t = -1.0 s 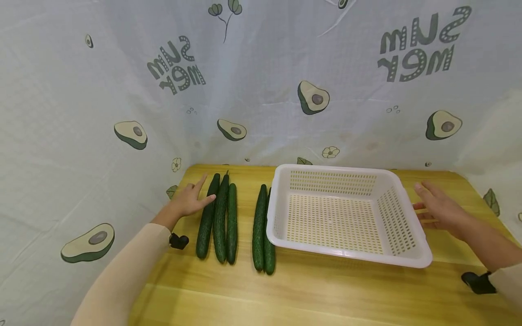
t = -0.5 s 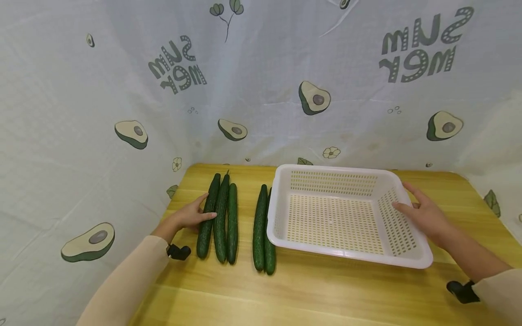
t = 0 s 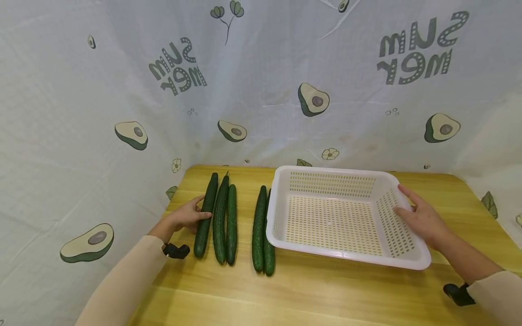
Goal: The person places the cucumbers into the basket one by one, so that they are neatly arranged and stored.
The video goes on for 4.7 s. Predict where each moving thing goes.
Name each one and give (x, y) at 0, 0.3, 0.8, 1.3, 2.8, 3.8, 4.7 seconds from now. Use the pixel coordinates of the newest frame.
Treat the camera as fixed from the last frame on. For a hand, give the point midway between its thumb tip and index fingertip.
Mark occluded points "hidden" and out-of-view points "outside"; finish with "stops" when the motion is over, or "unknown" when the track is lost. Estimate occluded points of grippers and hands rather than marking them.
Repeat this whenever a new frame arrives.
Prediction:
dark green cucumber: (206, 216) (207, 207) (224, 189) (260, 182) (325, 191) (323, 196) (322, 196)
left hand: (217, 205) (216, 201) (232, 188) (264, 184) (333, 190) (330, 192) (260, 183)

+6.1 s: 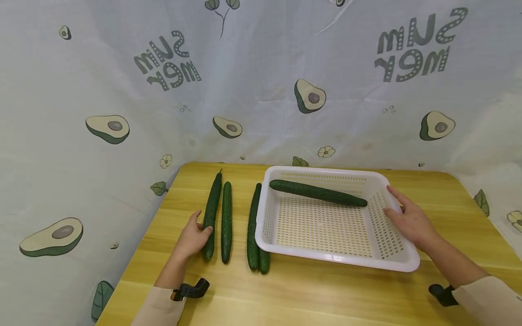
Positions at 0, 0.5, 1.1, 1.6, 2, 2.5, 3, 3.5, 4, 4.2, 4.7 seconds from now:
long cucumber with stem: (210, 215) (205, 208) (224, 185) (263, 181) (288, 185) (312, 196) (315, 195) (313, 202) stops
left hand: (213, 219) (208, 214) (218, 203) (247, 203) (265, 197) (291, 195) (300, 194) (296, 189) (291, 188) (287, 187) (283, 185)

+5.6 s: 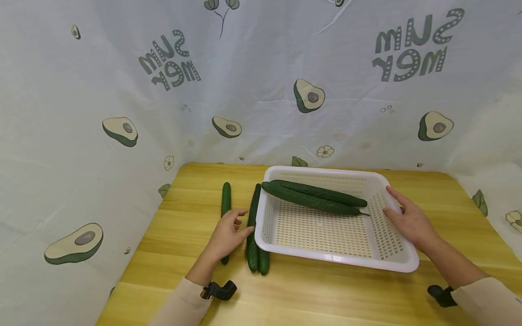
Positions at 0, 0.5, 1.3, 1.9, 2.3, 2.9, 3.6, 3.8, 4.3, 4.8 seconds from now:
dark green cucumber: (251, 226) (250, 227) (245, 223) (242, 204) (242, 189) (272, 177) (317, 202) (322, 205) (321, 208) (322, 212)
left hand: (260, 220) (262, 226) (253, 230) (247, 217) (243, 202) (259, 201) (296, 205) (304, 205) (322, 207) (319, 205)

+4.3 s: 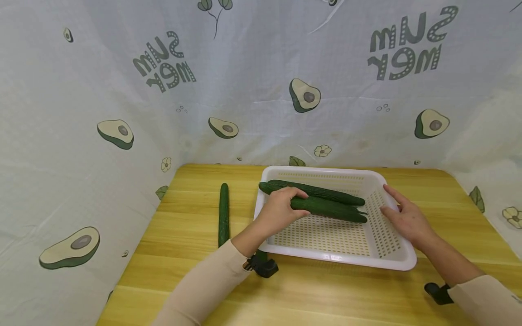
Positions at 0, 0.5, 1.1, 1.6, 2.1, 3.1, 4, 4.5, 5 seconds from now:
straight green cucumber: (223, 223) (223, 223) (223, 223) (223, 223) (223, 223) (219, 223) (229, 197) (264, 201) (289, 207)
left hand: (319, 207) (316, 204) (308, 193) (262, 187) (234, 221) (227, 229) (229, 219) (251, 223) (275, 224)

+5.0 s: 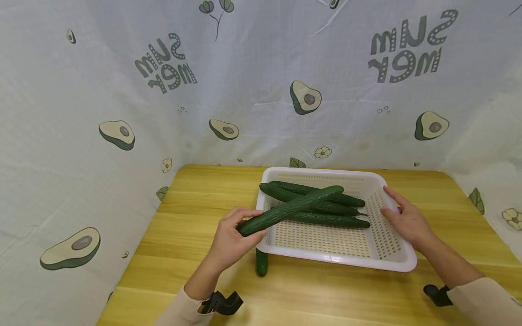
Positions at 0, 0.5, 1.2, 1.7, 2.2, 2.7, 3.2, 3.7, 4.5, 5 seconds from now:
straight green cucumber: (290, 208) (315, 216) (325, 221) (322, 225) (321, 226) stops
tapered green cucumber: (261, 260) (261, 260) (261, 260) (261, 260) (261, 260) (261, 260) (261, 260) (258, 255) (226, 226) (227, 214)
left hand: (276, 225) (303, 219) (326, 219) (321, 220) (311, 218) (300, 204) (263, 202) (262, 215) (233, 232) (226, 221)

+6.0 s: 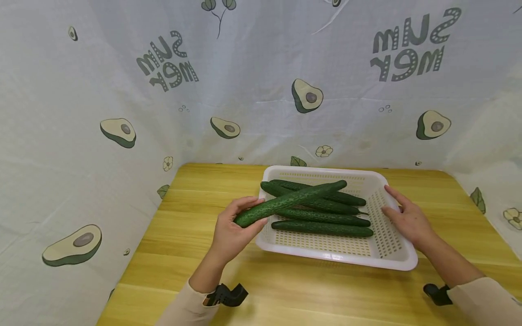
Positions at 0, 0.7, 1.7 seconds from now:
tapered green cucumber: (290, 200) (324, 232) (324, 238)
left hand: (273, 212) (321, 232) (321, 221)

